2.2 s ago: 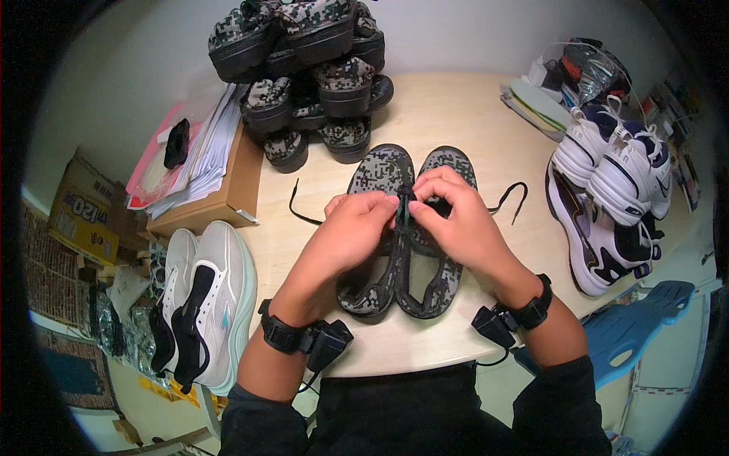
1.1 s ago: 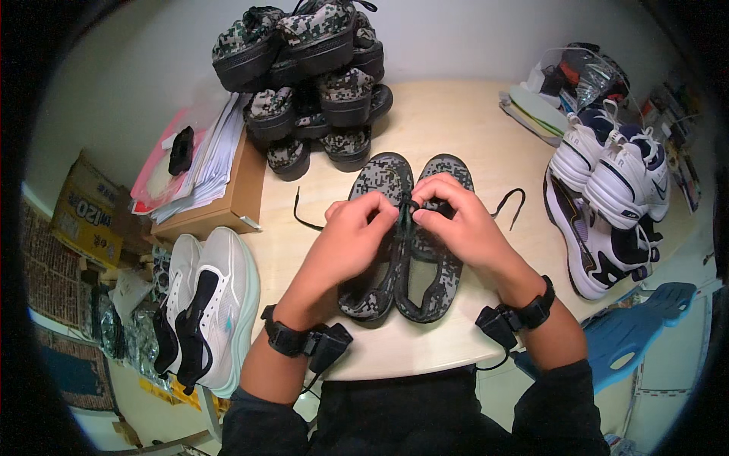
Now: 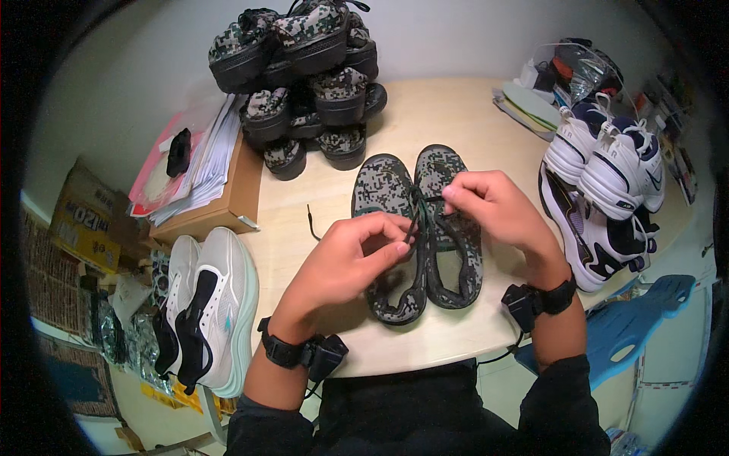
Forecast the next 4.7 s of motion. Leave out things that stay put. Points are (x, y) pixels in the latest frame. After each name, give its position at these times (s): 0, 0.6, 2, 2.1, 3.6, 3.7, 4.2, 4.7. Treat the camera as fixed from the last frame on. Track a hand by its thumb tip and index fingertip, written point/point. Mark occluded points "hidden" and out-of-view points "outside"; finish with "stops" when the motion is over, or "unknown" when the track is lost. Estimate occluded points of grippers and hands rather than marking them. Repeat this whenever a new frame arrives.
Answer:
black shoelace: (418, 205) (412, 221) (400, 209) (403, 218) (410, 190) stops
left hand: (403, 250)/(404, 249) (408, 258)/(415, 235) (343, 217)/(343, 208) (352, 231)/(352, 217) (335, 244)/(335, 245) (344, 249)/(338, 246) (362, 226)/(364, 231) (379, 239)/(384, 240)
right hand: (442, 199)/(450, 210) (418, 261)/(417, 260) (427, 226)/(418, 214) (424, 218)/(415, 195) (487, 152)/(478, 156) (489, 151)/(481, 158) (450, 187)/(437, 171) (413, 250)/(409, 249)

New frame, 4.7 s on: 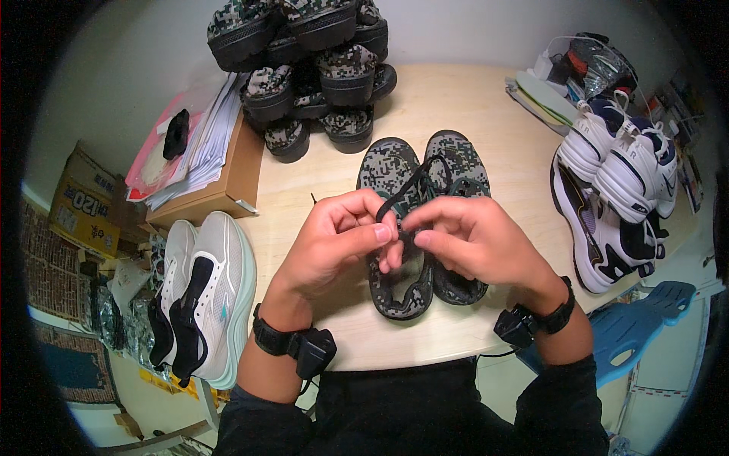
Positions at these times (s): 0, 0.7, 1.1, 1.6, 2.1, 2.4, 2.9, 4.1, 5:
left hand: (386, 228)/(391, 229) (408, 227)/(410, 223) (399, 208)/(400, 203) (408, 200)/(414, 197) (409, 193)/(412, 186) (417, 209)/(418, 202) (411, 198)/(411, 190) (419, 197)/(415, 185) (417, 199)/(411, 189)
right hand: (420, 241)/(416, 239) (418, 239)/(420, 244) (445, 200)/(439, 197) (434, 213)/(431, 193) (434, 213)/(426, 183) (435, 214)/(427, 184) (434, 214)/(428, 182) (440, 198)/(441, 190) (439, 202)/(441, 194)

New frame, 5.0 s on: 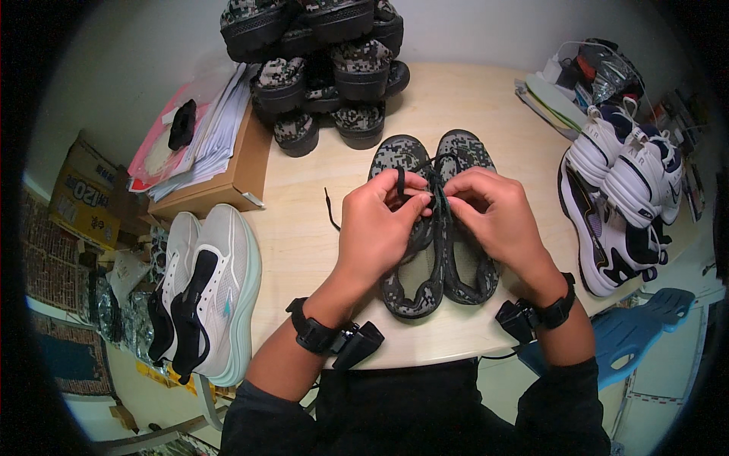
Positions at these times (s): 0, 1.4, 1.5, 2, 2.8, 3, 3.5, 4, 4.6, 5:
black shoelace: (434, 181) (456, 187) (446, 195) (444, 191) (436, 184) stops
left hand: (428, 197)/(423, 187) (438, 215)/(446, 185) (432, 216)/(445, 190) (429, 211)/(437, 180) (429, 215)/(428, 176) (429, 211)/(429, 172) (412, 221)/(424, 178) (420, 205)/(424, 184) stops
right hand: (450, 201)/(453, 193) (555, 135)/(547, 139) (527, 146)/(518, 155) (496, 244)/(511, 244) (450, 207)/(453, 191) (448, 208)/(454, 198) (450, 211)/(462, 208) (448, 210)/(451, 203) (455, 205)/(458, 203) (455, 204)/(450, 191)

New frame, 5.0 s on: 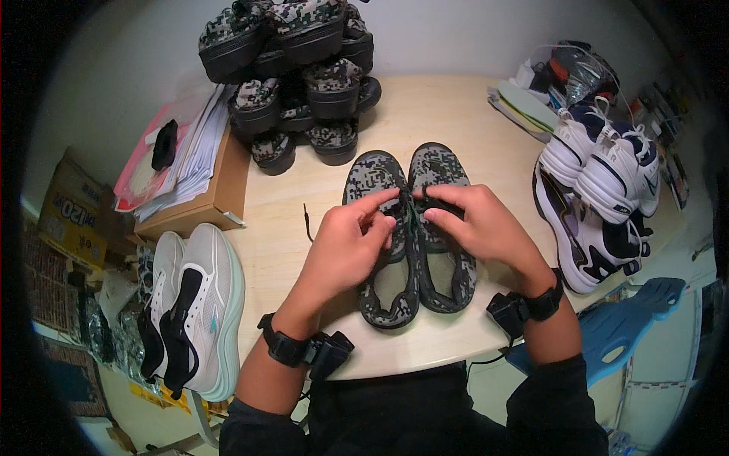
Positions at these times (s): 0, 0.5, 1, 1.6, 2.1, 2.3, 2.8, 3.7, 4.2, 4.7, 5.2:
black shoelace: (410, 199) (421, 194) (429, 198) (430, 199) (425, 200) (409, 205) (414, 209) (415, 209) (409, 218) (405, 216) (422, 191)
left hand: (391, 222)/(396, 194) (400, 225)/(413, 193) (406, 234)/(428, 210) (407, 241)/(429, 217) (401, 236)/(419, 216) (379, 223)/(394, 207) (227, 175)/(233, 155) (376, 217)/(378, 222) (402, 231)/(400, 234) (393, 224)/(391, 224) (417, 239)/(397, 231)
right hand: (428, 214)/(422, 202) (430, 210)/(421, 185) (437, 198)/(443, 210) (435, 197)/(443, 208) (431, 194)/(447, 213) (440, 202)/(449, 225) (487, 141)/(475, 161) (470, 176)/(465, 161) (421, 232)/(419, 219) (422, 224)/(424, 215) (462, 169)/(447, 164)

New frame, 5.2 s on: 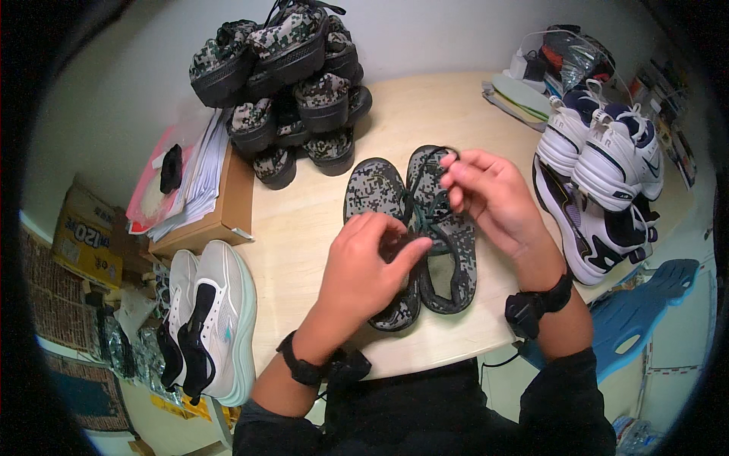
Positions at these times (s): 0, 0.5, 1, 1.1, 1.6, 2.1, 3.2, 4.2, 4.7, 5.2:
black shoelace: (419, 194) (405, 189) (405, 192) (406, 191) (409, 194) (411, 198) (408, 213) (376, 225) (423, 221) (399, 210)
left hand: (418, 241)/(398, 235) (397, 238)/(393, 240) (401, 239)/(393, 225) (402, 238)/(393, 225) (403, 239)/(394, 225) (396, 233)/(397, 225) (357, 203)/(359, 206) (199, 197)/(205, 198) (402, 243)/(410, 205) (343, 201)/(349, 200)
right hand: (456, 169)/(442, 166) (421, 214)/(417, 208) (411, 225)/(412, 221) (412, 223)/(414, 220) (415, 227)/(418, 221) (421, 229)/(422, 223) (439, 223)/(441, 216) (425, 223)/(422, 214) (479, 262)/(467, 268) (503, 242)/(476, 255)

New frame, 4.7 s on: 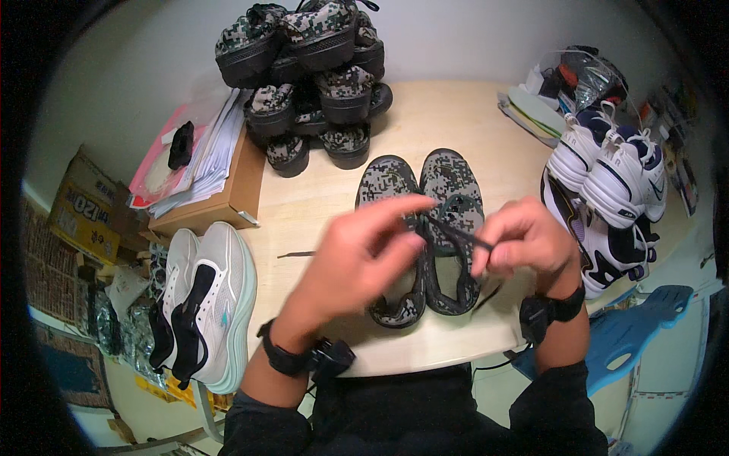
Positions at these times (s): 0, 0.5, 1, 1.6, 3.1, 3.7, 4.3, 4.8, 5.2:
black shoelace: (433, 221) (410, 208) (385, 212) (384, 207) (358, 240) (358, 242) (400, 225) (405, 226) (405, 215)
left hand: (410, 242)/(421, 204) (351, 195)/(357, 194) (309, 174)/(323, 179) (222, 174)/(241, 157) (285, 176)/(277, 149) (321, 197)/(325, 183) (398, 252)/(397, 246) (399, 240)/(398, 234) (398, 228)/(395, 227)
right hand: (487, 265)/(473, 271) (512, 247)/(483, 259) (481, 205)/(456, 227) (444, 227)/(430, 224) (430, 228)/(411, 204) (429, 229)/(410, 206) (415, 243)/(409, 224) (415, 240)/(421, 231) (428, 218)/(424, 206)

